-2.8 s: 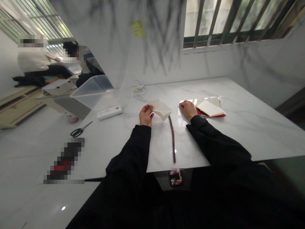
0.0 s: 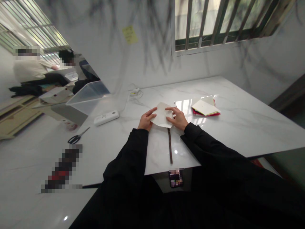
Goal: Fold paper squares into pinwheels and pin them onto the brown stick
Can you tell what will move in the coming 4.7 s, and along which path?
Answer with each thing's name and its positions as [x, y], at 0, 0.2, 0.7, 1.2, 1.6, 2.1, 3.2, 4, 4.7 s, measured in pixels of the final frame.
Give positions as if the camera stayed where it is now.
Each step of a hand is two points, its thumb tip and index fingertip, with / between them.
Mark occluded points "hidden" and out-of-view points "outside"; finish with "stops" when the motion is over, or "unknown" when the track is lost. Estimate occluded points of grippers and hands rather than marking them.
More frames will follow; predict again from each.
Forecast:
cream paper square: [163, 115] [163, 114] [163, 111] [160, 116] [158, 113] [155, 114] [119, 131] stops
left hand: [158, 114]/[157, 108] [157, 114]/[156, 108] [155, 113]/[153, 107] [154, 117]/[153, 107] [151, 117]/[149, 108] [147, 114]/[147, 107] [148, 104]/[148, 108] [153, 117]/[149, 127] [157, 114]/[152, 117]
right hand: [168, 118]/[165, 110] [172, 114]/[168, 108] [172, 108]/[176, 102] [169, 116]/[166, 110] [167, 117]/[166, 109] [165, 116]/[165, 108] [169, 109]/[167, 112] [169, 109]/[167, 115] [169, 110]/[169, 116]

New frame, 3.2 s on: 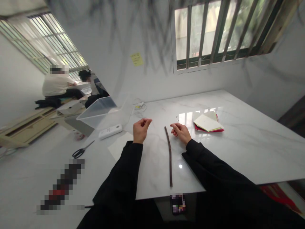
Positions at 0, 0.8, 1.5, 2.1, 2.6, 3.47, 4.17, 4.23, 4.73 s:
cream paper square: [208, 123] [208, 123] [208, 123] [208, 123] [208, 123] [215, 122] [207, 120] [207, 120] [191, 112]
left hand: [151, 120]/[151, 123] [155, 132]/[151, 142] [159, 129]/[155, 132] [159, 124]/[154, 133] [160, 124]/[154, 133] [160, 125]/[155, 133] [160, 124]/[156, 133] [160, 124]/[156, 133] [164, 125]/[167, 124]
right hand: [172, 124]/[170, 127] [171, 125]/[170, 130] [171, 125]/[171, 131] [173, 181]/[176, 186] outside [198, 121]/[200, 120] [198, 123]/[199, 124] [199, 124]/[199, 124] [183, 116]/[182, 114]

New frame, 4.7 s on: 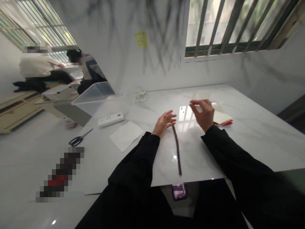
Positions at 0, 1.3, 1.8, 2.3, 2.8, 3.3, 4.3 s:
cream paper square: [201, 102] [170, 114] [173, 115] [167, 115] [173, 120] stops
left hand: [171, 114]/[173, 114] [167, 118]/[165, 115] [169, 116]/[165, 116] [168, 117]/[159, 110] [172, 119]/[169, 116] stops
right hand: [192, 106]/[190, 104] [178, 113]/[178, 115] [178, 114]/[181, 115] [182, 109]/[179, 117] [174, 120]/[175, 122] stops

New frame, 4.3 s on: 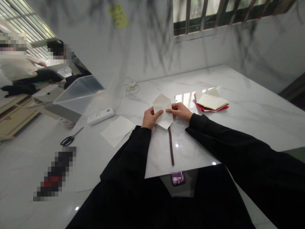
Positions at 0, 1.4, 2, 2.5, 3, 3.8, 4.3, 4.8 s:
cream paper square: [163, 111] [164, 111] [163, 112] [163, 112] [164, 111] [165, 113] [166, 111] [169, 105]
left hand: [164, 111]/[162, 107] [164, 111]/[162, 107] [165, 112]/[162, 107] [165, 111]/[162, 108] [163, 110]/[161, 107] [165, 112]/[163, 107] [163, 109]/[160, 104] [167, 119]/[168, 109]
right hand: [165, 111]/[166, 112] [166, 110]/[167, 112] [166, 110]/[167, 113] [166, 110]/[166, 112] [166, 110]/[167, 112] [165, 111]/[168, 114] [166, 110]/[168, 112] [169, 104]/[170, 108]

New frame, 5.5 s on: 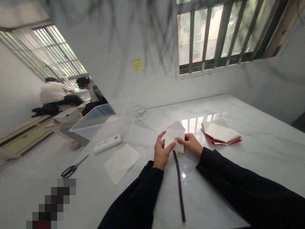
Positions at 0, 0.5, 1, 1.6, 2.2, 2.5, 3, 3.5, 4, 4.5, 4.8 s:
cream paper square: [175, 135] [173, 136] [172, 137] [177, 132] [175, 135] [172, 134] [167, 133] [168, 132] [171, 133] stops
left hand: [176, 142]/[166, 132] [173, 141]/[171, 138] [173, 141]/[172, 139] [174, 141]/[171, 139] [176, 142]/[173, 140] [174, 140]/[171, 139] [171, 138]/[168, 136] [172, 138]/[169, 137] [173, 139]/[171, 138] [172, 138]/[169, 137] [175, 140]/[170, 136]
right hand: [175, 139]/[176, 142] [176, 137]/[176, 141] [174, 141]/[173, 143] [176, 139]/[177, 141] [176, 143]/[177, 144] [174, 144]/[173, 143] [174, 144]/[178, 148] [175, 141]/[179, 147] [176, 139]/[182, 144] [175, 145]/[179, 147] [175, 144]/[179, 147]

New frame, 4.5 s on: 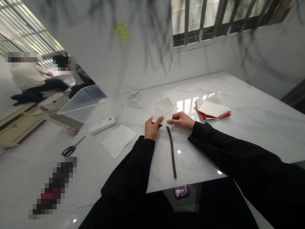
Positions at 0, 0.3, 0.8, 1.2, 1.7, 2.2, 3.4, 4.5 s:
cream paper square: [164, 111] [165, 111] [167, 112] [166, 112] [165, 117] [166, 117] [167, 118] [161, 117]
right hand: [166, 122]/[171, 125] [166, 122]/[171, 125] [170, 112]/[173, 112] [171, 111]/[173, 114] [171, 114]/[172, 117] [169, 116]/[175, 120] [170, 112]/[172, 117] [168, 120]/[172, 128]

